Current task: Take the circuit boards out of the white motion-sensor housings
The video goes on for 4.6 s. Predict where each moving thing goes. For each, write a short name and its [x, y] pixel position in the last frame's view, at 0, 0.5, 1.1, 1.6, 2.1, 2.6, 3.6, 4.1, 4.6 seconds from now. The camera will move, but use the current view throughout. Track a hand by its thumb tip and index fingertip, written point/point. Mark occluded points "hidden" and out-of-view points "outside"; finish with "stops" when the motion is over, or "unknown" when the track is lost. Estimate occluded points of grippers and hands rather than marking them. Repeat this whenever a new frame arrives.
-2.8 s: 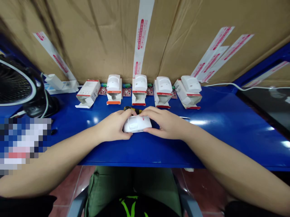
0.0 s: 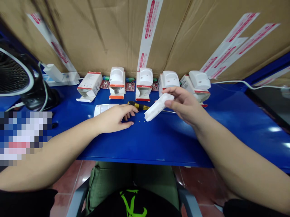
white sensor back plate: [159, 107] [150, 116] [151, 139] [151, 138] [151, 138] [151, 138] [151, 138] [151, 137] [153, 138]
red circuit board with green battery: [106, 84] [106, 84] [106, 84] [106, 84] [106, 92] [106, 94] [104, 95] [78, 75] [136, 112]
left hand: [132, 123]/[138, 115] [136, 133]/[141, 111] [106, 86]/[106, 87] [101, 91]/[108, 89] [105, 101]/[101, 103] [105, 101]/[102, 99] [103, 101]/[104, 93] [87, 80]/[85, 75] [134, 117]/[133, 106]
right hand: [162, 103]/[161, 95] [156, 127]/[156, 105] [161, 153]/[149, 135] [162, 152]/[147, 129] [162, 152]/[146, 128] [162, 152]/[146, 127] [162, 152]/[146, 127] [163, 152]/[147, 126] [155, 127]/[146, 101]

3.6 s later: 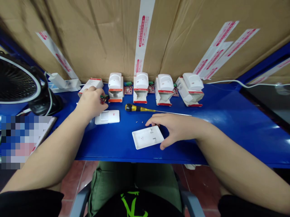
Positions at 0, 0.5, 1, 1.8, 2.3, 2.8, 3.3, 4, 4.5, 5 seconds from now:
red circuit board with green battery: [104, 99] [81, 83] [129, 112] [148, 130] [146, 134] [146, 134] [146, 135] [148, 132] [147, 133] [146, 125]
left hand: [103, 105]/[104, 97] [88, 87]/[86, 82] [130, 118]/[129, 108] [144, 139]/[147, 126] [142, 141]/[146, 135] [141, 141]/[145, 138] [142, 143]/[144, 137] [143, 143]/[147, 134] [143, 141]/[147, 133] [141, 133]/[145, 120]
right hand: [159, 150]/[144, 128] [159, 150]/[144, 126] [149, 126]/[141, 103] [159, 139]/[153, 132] [156, 144]/[148, 137] [156, 141]/[150, 136] [155, 140]/[149, 139] [157, 127]/[155, 133] [156, 128]/[153, 136] [152, 118]/[149, 117]

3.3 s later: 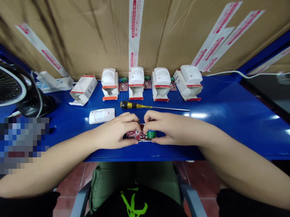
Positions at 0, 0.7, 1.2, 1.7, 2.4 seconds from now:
red circuit board with green battery: [140, 134] [142, 132] [141, 132] [140, 124] [144, 126]
left hand: [138, 141]/[140, 135] [139, 142]/[143, 133] [139, 140]/[143, 131] [136, 131]/[140, 118] [140, 143]/[141, 113]
right hand: [152, 138]/[145, 137] [153, 125]/[150, 131] [152, 126]/[148, 135] [146, 115]/[144, 115] [150, 134]/[146, 123]

